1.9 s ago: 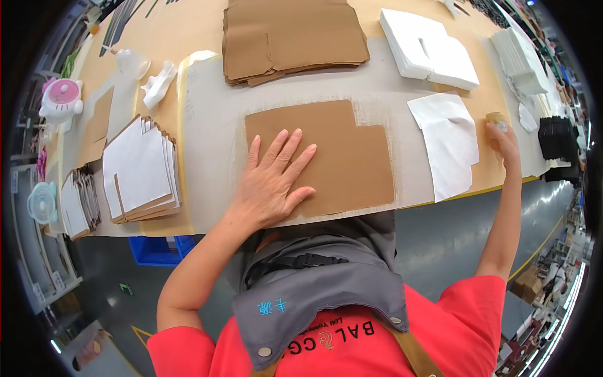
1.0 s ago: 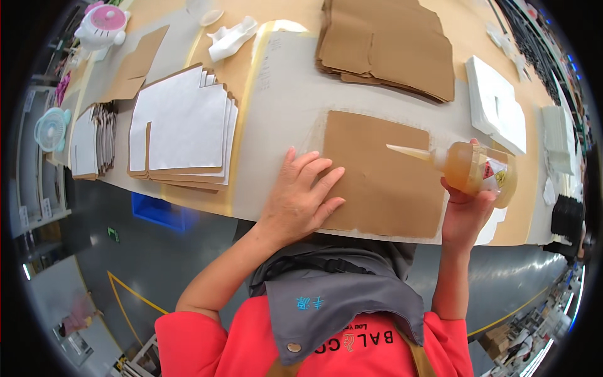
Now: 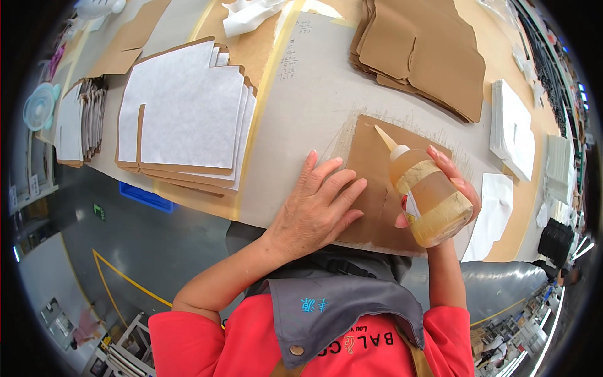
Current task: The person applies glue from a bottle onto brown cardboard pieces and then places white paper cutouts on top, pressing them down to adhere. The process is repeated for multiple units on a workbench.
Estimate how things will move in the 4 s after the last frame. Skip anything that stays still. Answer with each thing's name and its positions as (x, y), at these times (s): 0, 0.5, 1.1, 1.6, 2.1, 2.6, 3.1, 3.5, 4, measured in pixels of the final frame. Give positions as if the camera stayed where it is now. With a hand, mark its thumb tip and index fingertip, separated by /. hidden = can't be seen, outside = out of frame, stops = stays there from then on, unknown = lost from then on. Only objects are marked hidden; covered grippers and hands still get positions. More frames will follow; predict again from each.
amber glue bottle: (427, 195) (455, 211) (483, 218) (482, 235) (493, 241) (482, 268) (470, 287) (458, 279) (438, 271)
left hand: (354, 215)/(362, 183) (350, 214)/(360, 185) (344, 211)/(355, 183) (344, 207)/(356, 180) (347, 208)/(352, 179) (346, 202)/(352, 176) (345, 201)/(353, 174) (341, 196)/(354, 175) (341, 193)/(358, 176)
right hand: (387, 233)/(454, 178) (416, 239)/(479, 201) (464, 234)/(501, 206) (468, 254)/(499, 218) (487, 252)/(508, 229) (478, 280)/(498, 255) (468, 301)/(485, 276) (466, 295)/(468, 267) (444, 290)/(457, 254)

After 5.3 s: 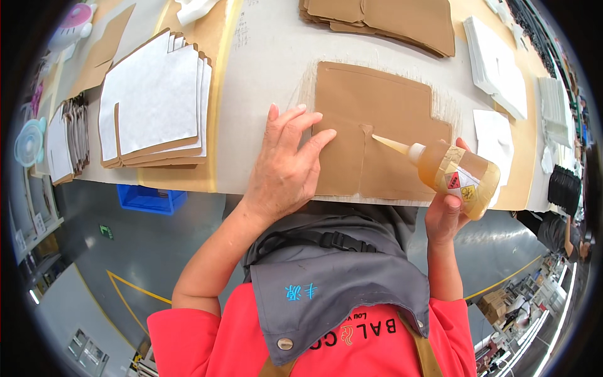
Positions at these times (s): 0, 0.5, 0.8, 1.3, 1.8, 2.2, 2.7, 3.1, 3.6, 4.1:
amber glue bottle: (457, 176) (443, 226) (461, 234) (450, 158) (446, 189) (434, 208) (445, 161) (419, 78) (421, 111) (413, 180)
left hand: (309, 154)/(329, 133) (307, 151)/(329, 132) (302, 147)/(325, 127) (296, 147)/(325, 129) (299, 146)/(323, 128) (300, 146)/(323, 128) (282, 137)/(308, 117) (281, 138)/(308, 119) (281, 138)/(309, 119) (283, 132)/(310, 116)
right hand: (451, 200)/(474, 145) (428, 262)/(465, 195) (454, 258)/(485, 204) (460, 180)/(473, 130) (448, 213)/(462, 155) (435, 236)/(451, 167) (477, 180)/(454, 127) (438, 88)/(434, 57) (444, 122)/(444, 80) (421, 211)/(428, 137)

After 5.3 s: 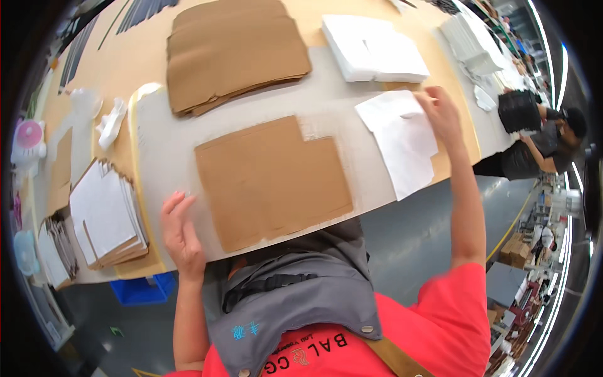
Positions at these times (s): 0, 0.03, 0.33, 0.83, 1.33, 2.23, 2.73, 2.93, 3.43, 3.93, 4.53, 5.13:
amber glue bottle: (430, 129) (432, 128) (447, 118) stops
white paper cutout: (402, 139) (405, 139) (402, 138) (422, 141) (461, 158) (279, 199) (278, 185) (276, 182) (275, 181) (277, 181) (274, 179) (270, 177)
left hand: (184, 218)/(192, 198) (183, 218)/(192, 199) (183, 217)/(191, 198) (288, 157)/(302, 125) (434, 134)/(422, 129) (223, 197)/(242, 192) (225, 184)/(236, 174) (225, 181)/(238, 171) (226, 179)/(241, 171) (233, 182)/(236, 171) (226, 181)/(223, 164) (234, 184)/(220, 160)
right hand: (422, 97)/(434, 91) (415, 96)/(425, 92) (397, 91)/(414, 93) (431, 108)/(429, 106) (473, 137)/(472, 123) (345, 200)/(338, 188) (339, 176)/(337, 157) (336, 173)/(335, 155) stops

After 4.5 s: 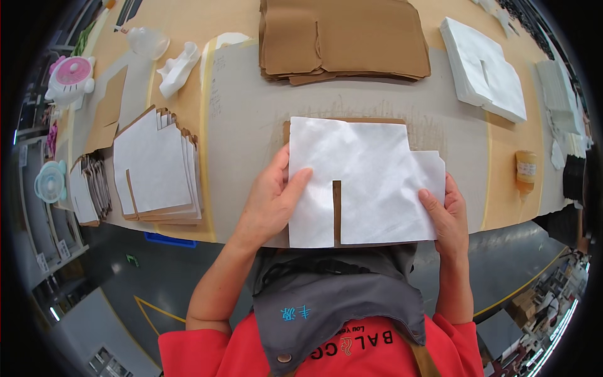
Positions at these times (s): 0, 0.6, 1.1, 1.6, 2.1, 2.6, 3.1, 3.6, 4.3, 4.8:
left hand: (311, 170)/(308, 146) (318, 174)/(307, 141) (321, 175)/(307, 142) (318, 206)/(304, 161) (307, 216)/(297, 172) (298, 195)/(314, 165) (292, 170)/(316, 140) (373, 186)/(394, 161) (390, 179)/(407, 153) (398, 204)/(424, 195)
right hand: (422, 189)/(423, 168) (424, 191)/(426, 167) (426, 191)/(429, 168) (425, 189)/(426, 167) (424, 188)/(428, 166) (424, 190)/(427, 166) (423, 192)/(426, 169) (422, 192)/(433, 167) (428, 199)/(443, 173) (443, 215)/(452, 195)

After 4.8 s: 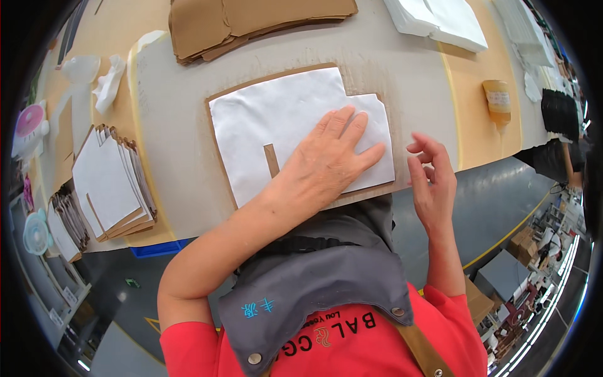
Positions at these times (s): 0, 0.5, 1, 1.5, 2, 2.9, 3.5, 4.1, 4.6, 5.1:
left hand: (351, 156)/(380, 141) (352, 157)/(380, 140) (271, 152)/(290, 121) (252, 139)/(249, 96) (265, 215)/(278, 190) (271, 157)/(259, 113) (272, 139)/(237, 95) (208, 135)/(188, 109) (213, 136)/(194, 112) (236, 129)/(213, 95)
right hand: (409, 159)/(415, 136) (387, 187)/(390, 162) (359, 136)/(357, 80) (333, 134)/(327, 71) (335, 229)/(313, 171) (291, 191)/(280, 122) (339, 131)/(360, 76) (245, 93)/(249, 89) (252, 94)/(251, 92) (261, 96)/(251, 98)

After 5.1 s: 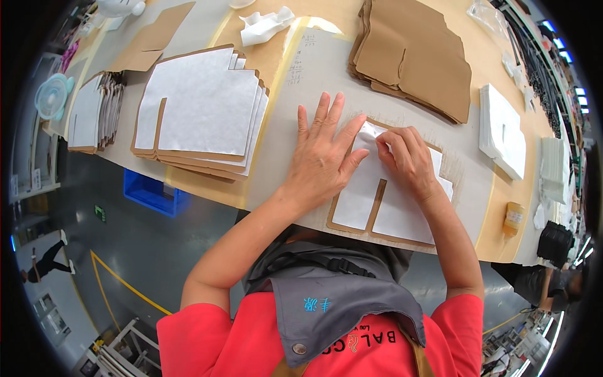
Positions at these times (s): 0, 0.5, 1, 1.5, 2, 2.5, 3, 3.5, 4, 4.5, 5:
brown notched cardboard piece: (378, 201) (378, 201) (378, 201) (378, 201) (378, 201) (378, 201) (394, 185) (391, 182) (411, 184) (219, 123) (203, 110)
white paper cutout: (391, 184) (391, 185) (394, 185) (405, 253) (503, 244) (490, 205) stops
white paper cutout: hidden hidden hidden (395, 183) (395, 183) (395, 183) (392, 181) (391, 178) (410, 181) (224, 121) (205, 108)
left hand: (363, 153)/(363, 117) (373, 154)/(368, 116) (369, 155)/(372, 142) (363, 151)/(362, 132) (390, 222)/(412, 193) (417, 289)/(442, 254) (388, 243)/(400, 193) (399, 284)/(420, 250) (359, 191)/(361, 164) (147, 126)/(151, 107) (157, 107)/(150, 87)
right hand: (386, 141)/(385, 139) (389, 148)/(389, 145) (394, 145)/(393, 133) (417, 311)/(419, 306) (534, 239)/(535, 223) (463, 168)/(466, 151) (428, 156)/(435, 140) (429, 162)/(435, 158) (458, 189)/(458, 185) (270, 83)/(270, 73) (362, 72)/(374, 63)

